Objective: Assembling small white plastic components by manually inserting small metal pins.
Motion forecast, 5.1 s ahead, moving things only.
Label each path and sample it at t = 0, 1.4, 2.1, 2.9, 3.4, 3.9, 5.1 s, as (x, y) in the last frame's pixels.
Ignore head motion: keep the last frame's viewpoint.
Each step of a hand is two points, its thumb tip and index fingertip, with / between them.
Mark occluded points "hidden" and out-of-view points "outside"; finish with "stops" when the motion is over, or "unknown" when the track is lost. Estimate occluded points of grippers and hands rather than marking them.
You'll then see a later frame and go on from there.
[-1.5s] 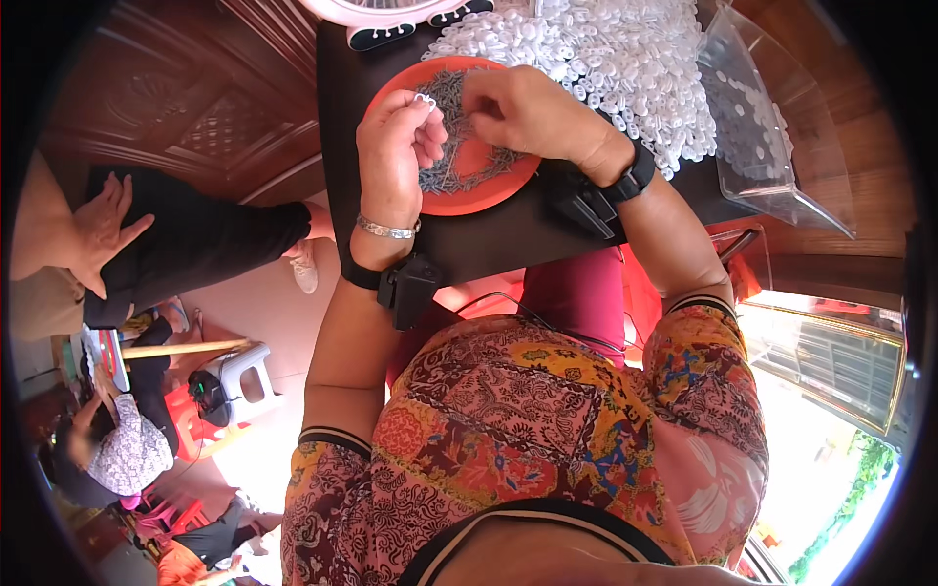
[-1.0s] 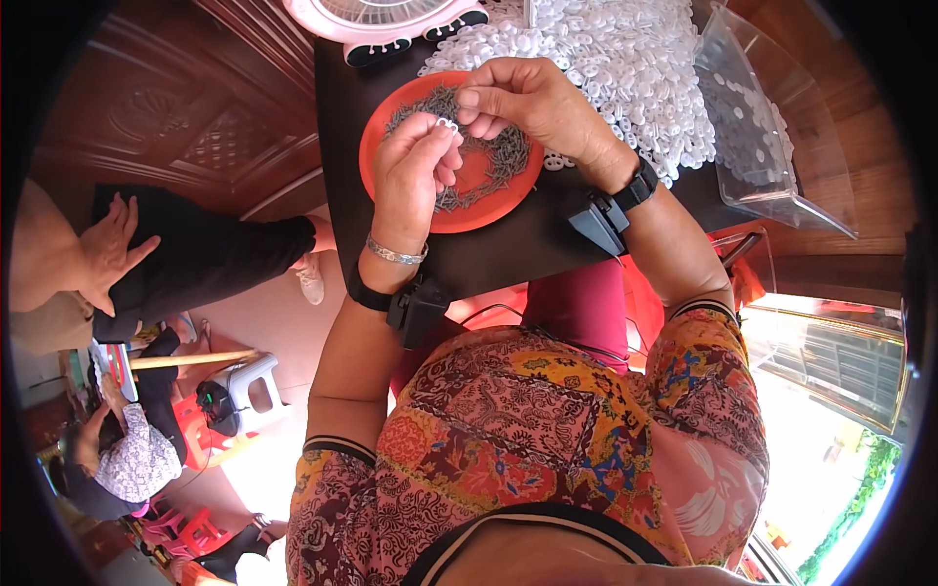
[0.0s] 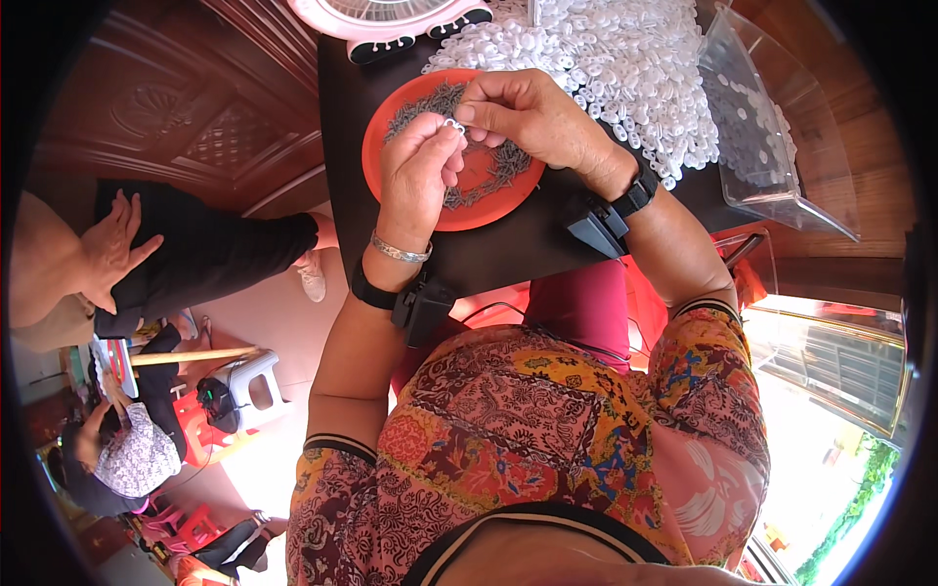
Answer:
small white plastic base piece: (454, 125) (448, 123) (445, 122) (446, 122) (427, 118) (445, 124) (449, 128)
small white oval plastic cap: hidden hidden (482, 102) (466, 133) (460, 128) (460, 104) (457, 108)
left hand: (453, 128)/(463, 142) (444, 121)/(457, 142) (442, 122)/(455, 139) (438, 123)/(458, 138) (412, 121)/(433, 132) (440, 126)/(454, 140) (445, 129)/(455, 139)
right hand: (463, 113)/(459, 123) (564, 67)/(571, 65) (488, 92)/(467, 88) (466, 120)/(448, 115) (465, 130)/(451, 125) (470, 99)/(461, 96) (469, 107)/(459, 100)

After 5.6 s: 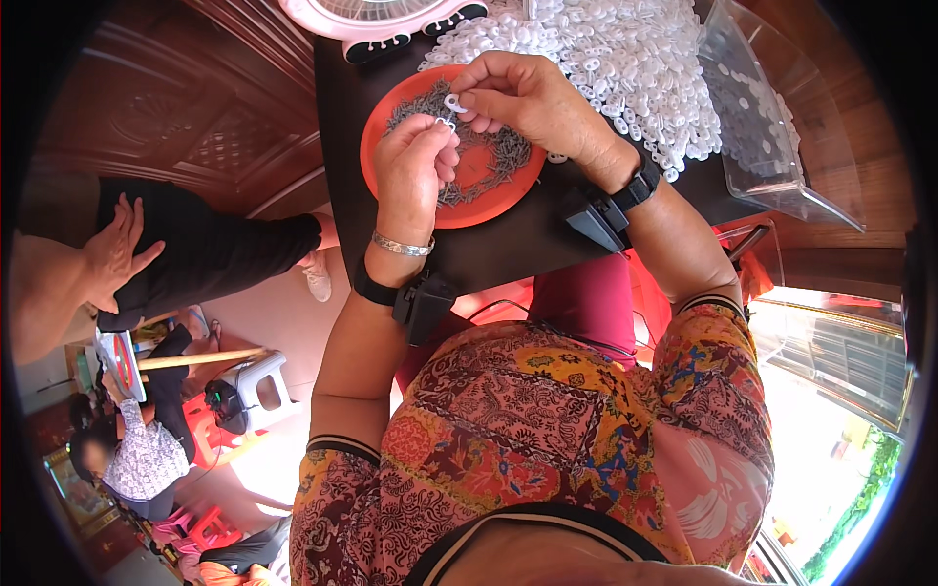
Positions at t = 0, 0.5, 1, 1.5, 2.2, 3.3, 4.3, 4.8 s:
small white plastic base piece: (446, 123) (447, 124) (444, 124) (441, 126) (444, 126) (521, 75) hidden hidden
small white oval plastic cap: (454, 103) (454, 103) (445, 116) (443, 117) (445, 120) (522, 71) hidden hidden
left hand: (443, 125)/(454, 136) (445, 124)/(455, 137) (441, 124)/(457, 136) (426, 117)/(449, 123) (423, 116)/(448, 122) (415, 119)/(446, 127) (427, 116)/(452, 128) (427, 119)/(458, 135)
right hand: (466, 100)/(457, 95) (466, 101)/(455, 97) (458, 124)/(447, 109) (453, 138)/(444, 108) (441, 139)/(434, 112) (477, 75)/(478, 48) (573, 74)/(569, 69) (560, 65)/(561, 66)

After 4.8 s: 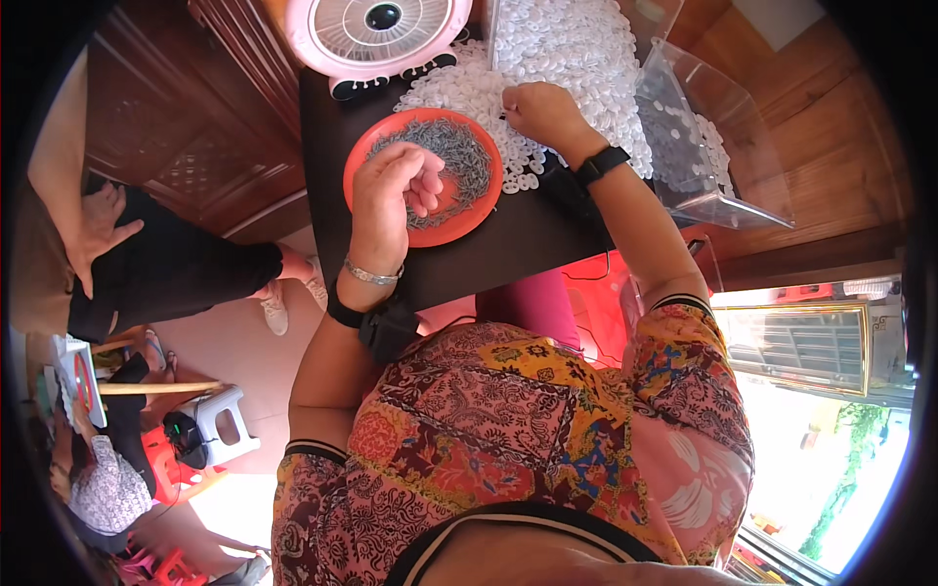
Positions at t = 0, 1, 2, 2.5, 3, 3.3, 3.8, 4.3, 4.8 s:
small white plastic base piece: hidden (447, 165) (384, 162) (395, 167) (388, 165) (391, 168) (400, 169) (411, 172) (408, 175)
left hand: (411, 152)/(435, 166) (436, 164)/(453, 173) (383, 167)/(396, 174) (393, 168)/(405, 179) (382, 169)/(397, 179) (387, 173)/(400, 180) (398, 172)/(411, 181) (412, 174)/(420, 189) (409, 179)/(417, 193)
right hand: (515, 110)/(515, 111) (455, 178)/(459, 163) (442, 161)/(442, 156) (440, 188)/(445, 185) (446, 183)/(450, 177) (437, 197)/(437, 193) (440, 163)/(434, 159) (417, 155)/(415, 168) (415, 157)/(416, 169)

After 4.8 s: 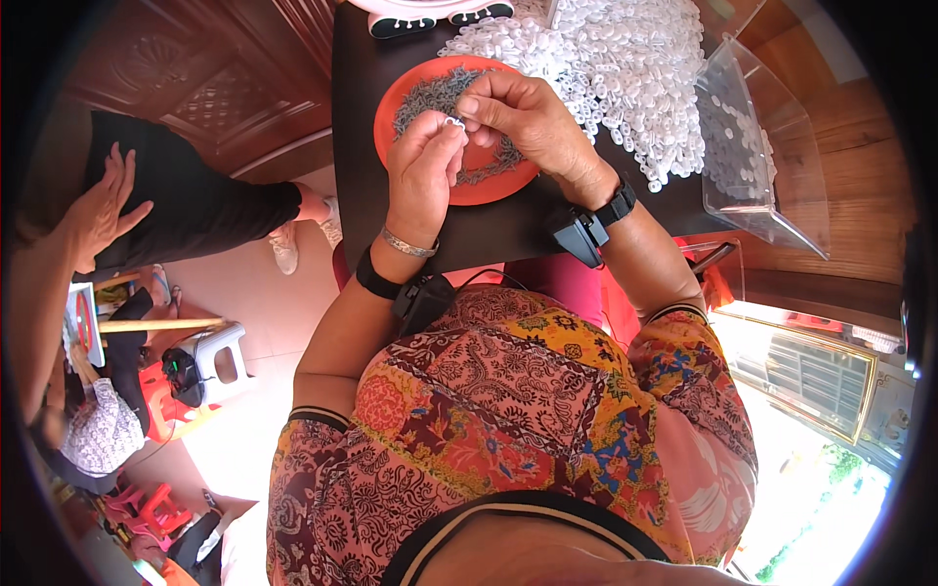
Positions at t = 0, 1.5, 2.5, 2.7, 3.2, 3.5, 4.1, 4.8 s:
small white oval plastic cap: hidden hidden (473, 105) (473, 106) (474, 105) (474, 109) (466, 114) (462, 126)
right hand: (464, 103)/(463, 116) (574, 97)/(576, 90) (491, 97)/(478, 96) (488, 100)/(477, 98) (486, 107)/(480, 98) (486, 109)/(477, 102) (472, 143)/(467, 114) (464, 151)/(462, 117)

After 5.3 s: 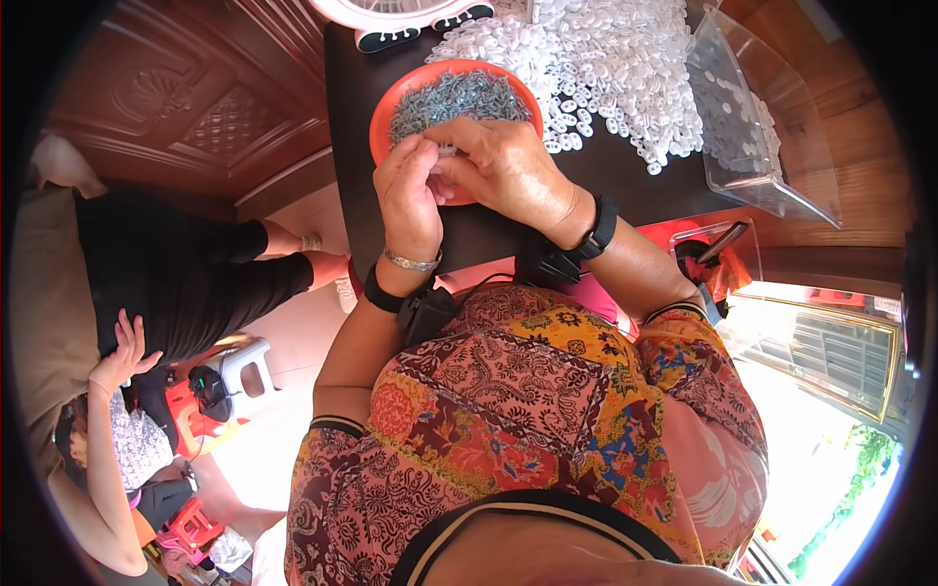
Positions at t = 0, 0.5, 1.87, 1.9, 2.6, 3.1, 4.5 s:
small white plastic base piece: hidden hidden (556, 82) (556, 82) (468, 133) (452, 129) (422, 130)
right hand: (442, 165)/(436, 140) (451, 160)/(449, 143) (568, 78)/(568, 78) (569, 77)/(569, 78) (479, 128)/(476, 131) (465, 132)/(465, 133) (471, 149)/(469, 145)

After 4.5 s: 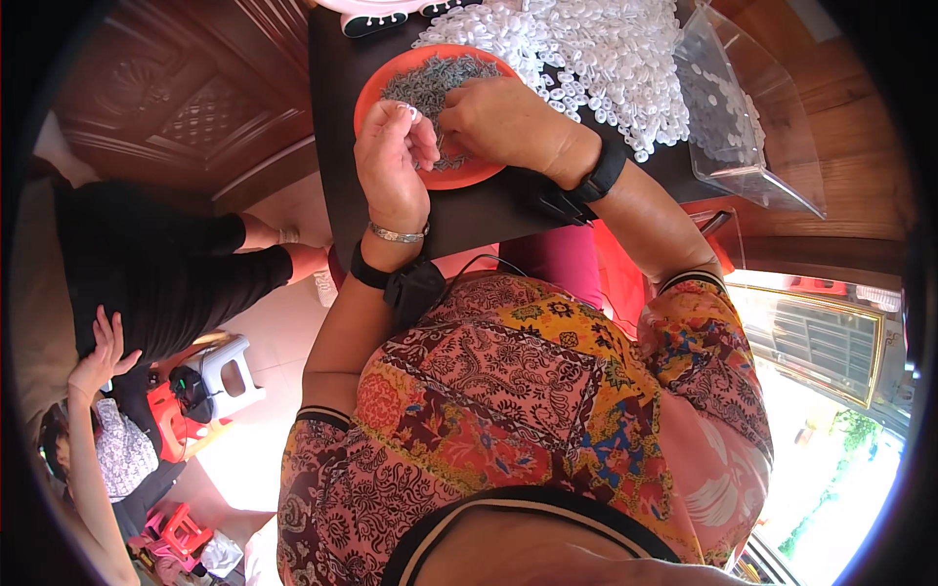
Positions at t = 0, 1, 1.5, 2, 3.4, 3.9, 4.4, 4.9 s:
small white plastic base piece: (412, 111) (415, 113) (434, 115) (438, 118) (433, 116) (426, 115) stops
small white oval plastic cap: hidden hidden hidden hidden hidden (460, 85) (428, 120) (439, 107)
left hand: (400, 110)/(413, 115) (403, 112)/(418, 121) (431, 115)/(438, 126) (437, 118)/(445, 126) (427, 116)/(436, 125) (416, 116)/(433, 117) (400, 117)/(419, 119) (411, 116)/(426, 120)
right hand: (459, 134)/(457, 130) (453, 94)/(442, 94) (454, 94)/(446, 101) (451, 114)/(451, 118) (533, 71)/(534, 61) (476, 80)/(460, 69) (444, 126)/(429, 115) (447, 100)/(434, 106)

